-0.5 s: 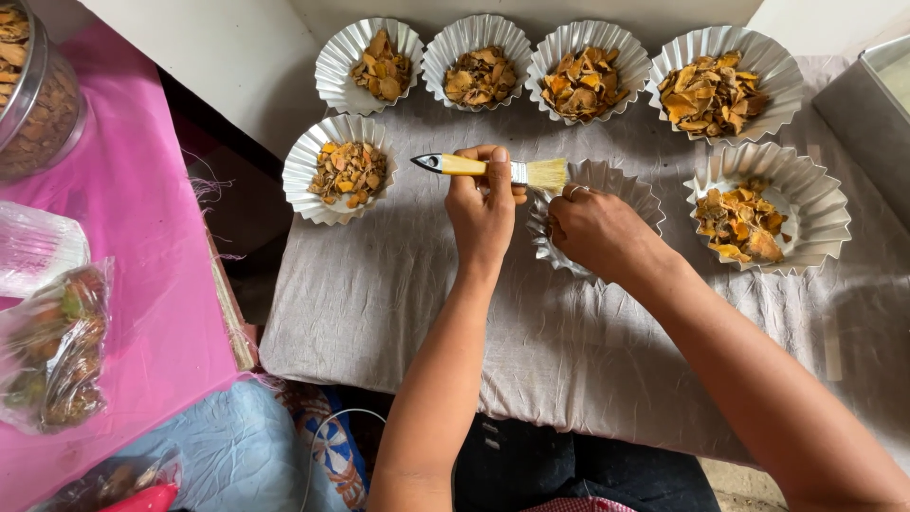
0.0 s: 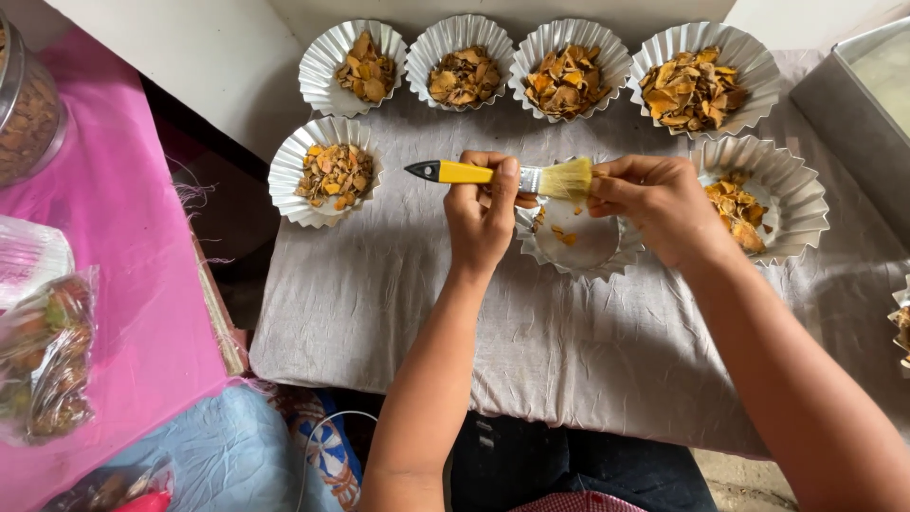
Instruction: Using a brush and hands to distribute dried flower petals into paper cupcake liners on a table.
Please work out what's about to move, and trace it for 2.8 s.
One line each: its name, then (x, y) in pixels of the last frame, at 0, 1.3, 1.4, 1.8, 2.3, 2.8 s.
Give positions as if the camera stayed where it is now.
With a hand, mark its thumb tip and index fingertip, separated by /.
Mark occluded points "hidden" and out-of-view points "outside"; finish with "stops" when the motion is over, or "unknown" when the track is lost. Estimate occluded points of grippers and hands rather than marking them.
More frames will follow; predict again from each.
left hand: (507, 163)/(510, 169) (513, 157)/(516, 162) (513, 157)/(516, 162) (506, 152)/(510, 158) (493, 150)/(499, 158) (492, 150)/(496, 156)
right hand: (599, 186)/(597, 181) (654, 227)/(656, 243) (615, 223)/(611, 222) (564, 230)/(562, 224) (546, 238)/(555, 219) (546, 224)/(551, 227)

